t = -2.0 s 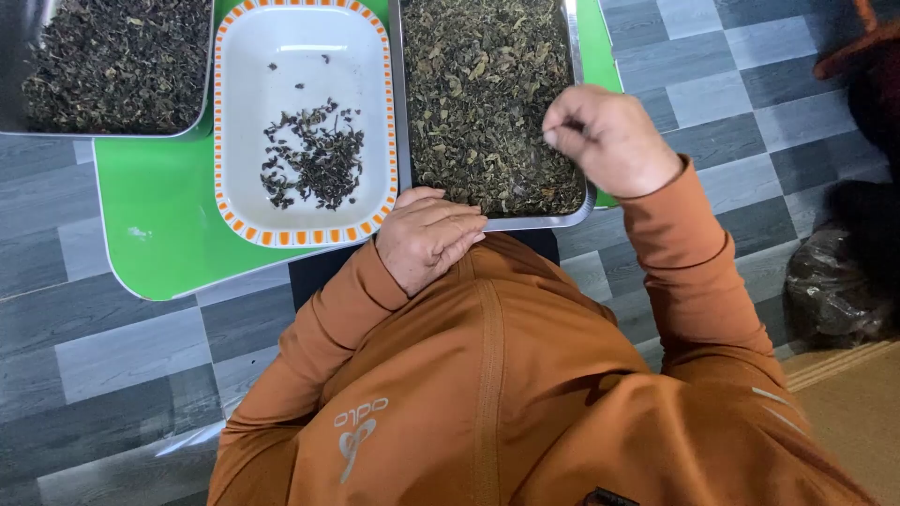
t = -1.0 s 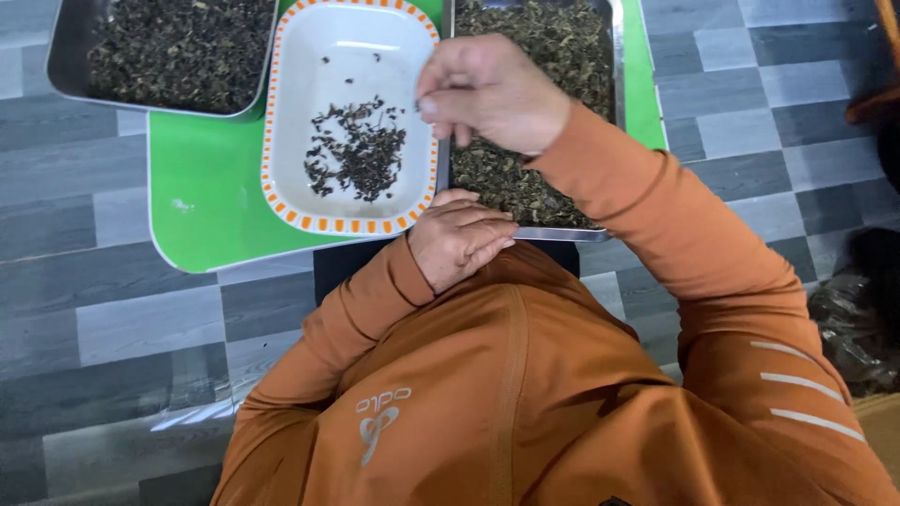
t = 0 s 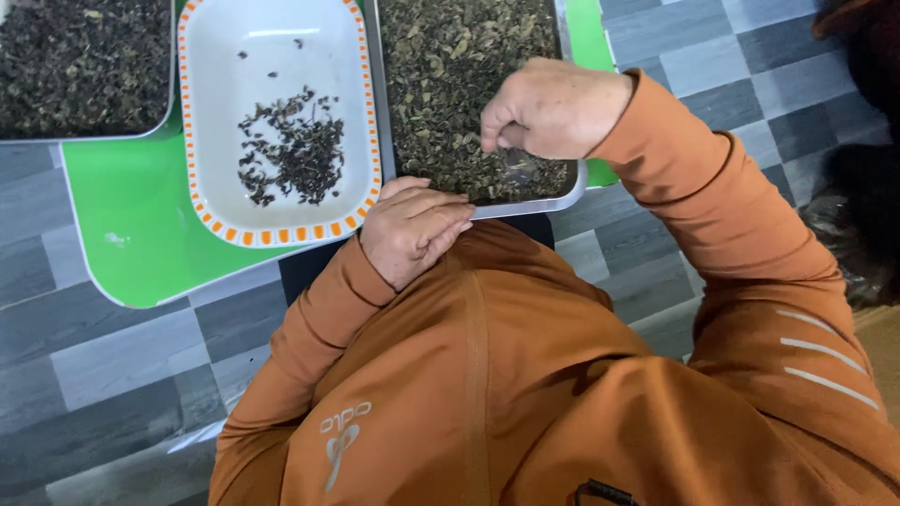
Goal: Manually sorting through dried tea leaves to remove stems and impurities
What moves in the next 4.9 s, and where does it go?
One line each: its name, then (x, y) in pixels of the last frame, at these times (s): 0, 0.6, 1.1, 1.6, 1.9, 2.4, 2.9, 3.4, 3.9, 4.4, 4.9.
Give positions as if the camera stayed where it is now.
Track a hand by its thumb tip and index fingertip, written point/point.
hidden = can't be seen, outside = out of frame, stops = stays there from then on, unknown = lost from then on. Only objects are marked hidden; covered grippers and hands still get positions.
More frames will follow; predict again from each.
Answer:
right hand: (495, 140)/(488, 150) (527, 138)/(491, 164) (497, 70)/(481, 66) (548, 127)/(549, 116) (545, 145)/(543, 132) (542, 148)/(525, 152) (532, 151)/(527, 156) (520, 149)/(531, 153) (518, 161)/(524, 158) (522, 108)/(514, 112) (288, 153)/(295, 129)

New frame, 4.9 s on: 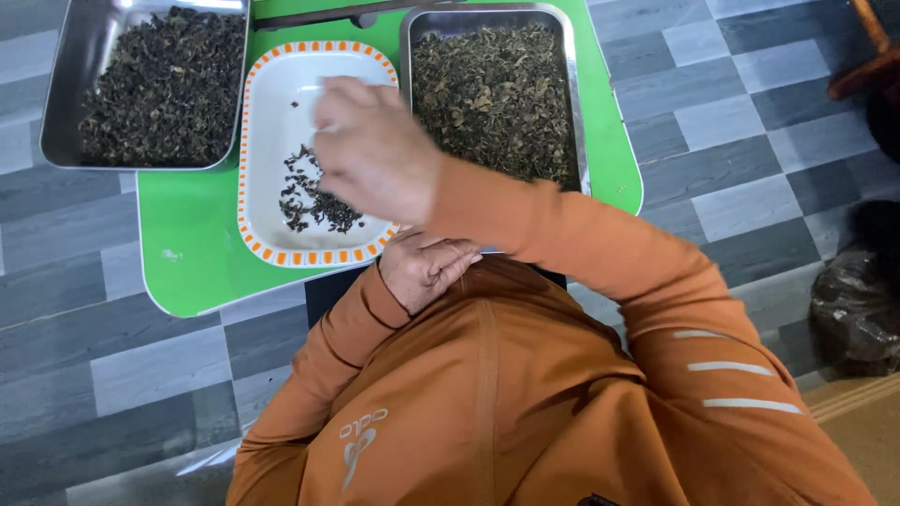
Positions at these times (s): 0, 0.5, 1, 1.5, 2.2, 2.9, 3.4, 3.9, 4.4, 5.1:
right hand: (324, 186)/(331, 166) (444, 128)/(468, 118) (502, 115)/(484, 107) (532, 172)/(502, 141) (540, 143)/(547, 138) (517, 158)/(510, 147) (517, 157)/(510, 151) (527, 139)/(528, 139) (523, 150)/(525, 150) (520, 144)/(519, 148)

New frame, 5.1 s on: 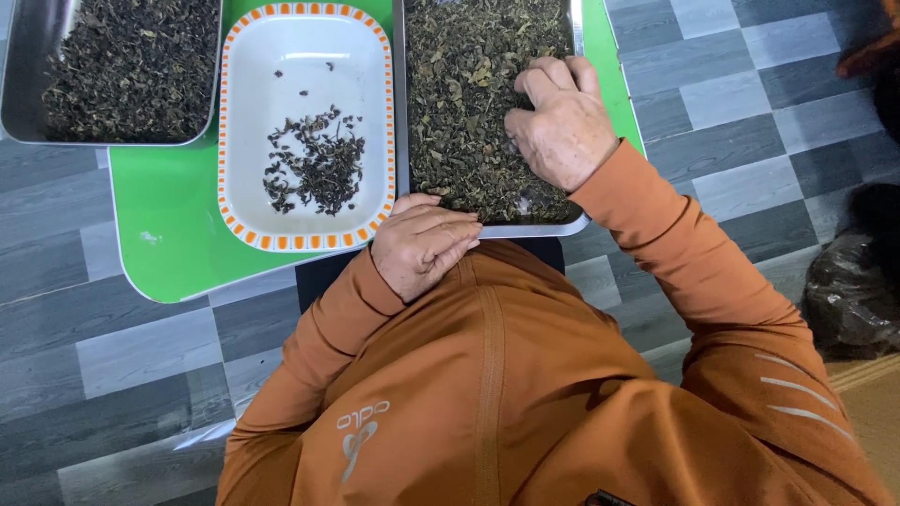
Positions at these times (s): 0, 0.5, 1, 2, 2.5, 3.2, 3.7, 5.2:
small dark tea fragment: hidden hidden hidden (540, 108) (539, 112) (521, 134) hidden hidden
right hand: (521, 123)/(520, 127) (528, 134)/(531, 127) (526, 130)/(530, 131) (540, 110)/(532, 113) (540, 111)/(528, 117) (546, 87)/(500, 105) (507, 112)/(474, 103) (534, 154)/(526, 160)

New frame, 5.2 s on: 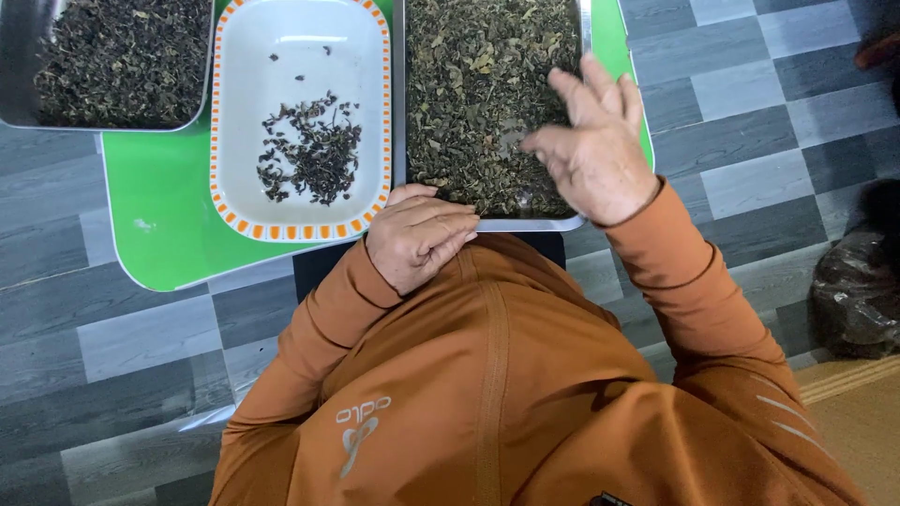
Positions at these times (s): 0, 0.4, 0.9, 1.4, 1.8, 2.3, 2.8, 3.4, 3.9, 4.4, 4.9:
right hand: (537, 146)/(527, 152) (529, 119)/(521, 126) (514, 123)/(517, 132) (514, 119)/(521, 125) (539, 112)/(536, 108) (402, 97)/(400, 98) (493, 126)/(504, 133) (541, 132)/(516, 128) (540, 129)/(505, 109) (550, 179)/(531, 189) (534, 208)/(531, 194)

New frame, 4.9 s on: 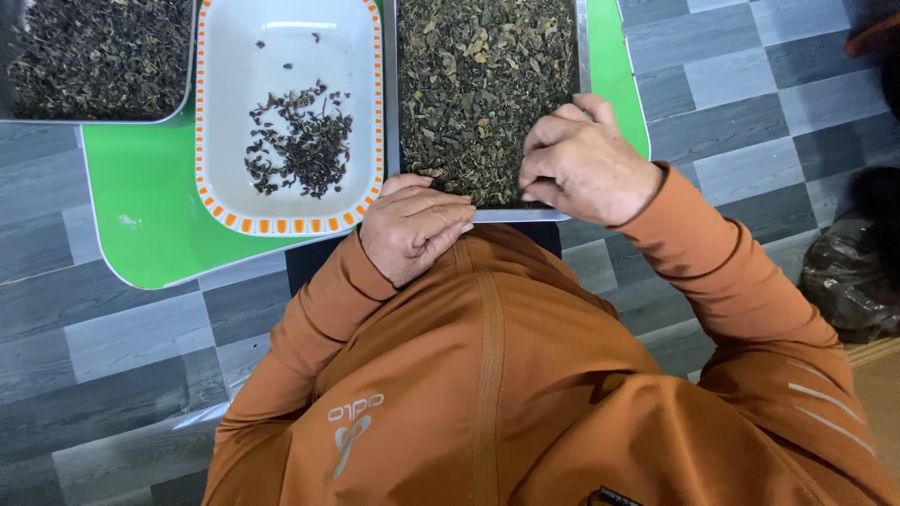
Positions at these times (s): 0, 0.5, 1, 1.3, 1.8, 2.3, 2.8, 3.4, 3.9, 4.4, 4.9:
right hand: (529, 199)/(526, 185) (545, 144)/(545, 131) (507, 160)/(509, 148) (541, 130)/(540, 126) (565, 94)/(557, 97) (522, 101)/(500, 88) (538, 180)/(527, 149) (545, 129)/(510, 117) (566, 172)/(531, 111) (523, 149)/(533, 121) (535, 152)/(505, 151)

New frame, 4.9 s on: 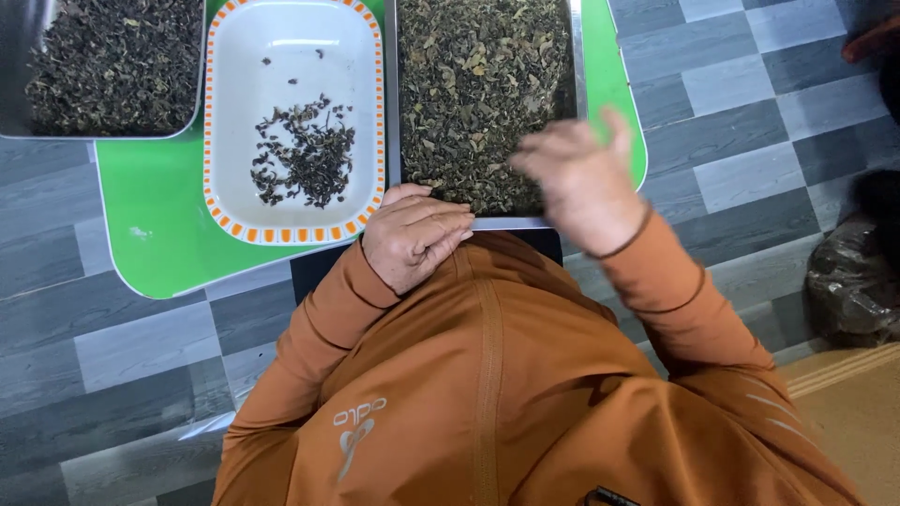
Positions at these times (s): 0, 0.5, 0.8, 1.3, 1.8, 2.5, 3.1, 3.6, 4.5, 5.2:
right hand: (534, 160)/(505, 160) (541, 123)/(491, 109) (581, 86)/(544, 98) (504, 126)/(495, 123) (486, 173)/(469, 157) (485, 157)/(483, 139) (530, 115)/(524, 114) (539, 123)/(530, 122) (532, 120)/(538, 113) (539, 164)/(532, 157)

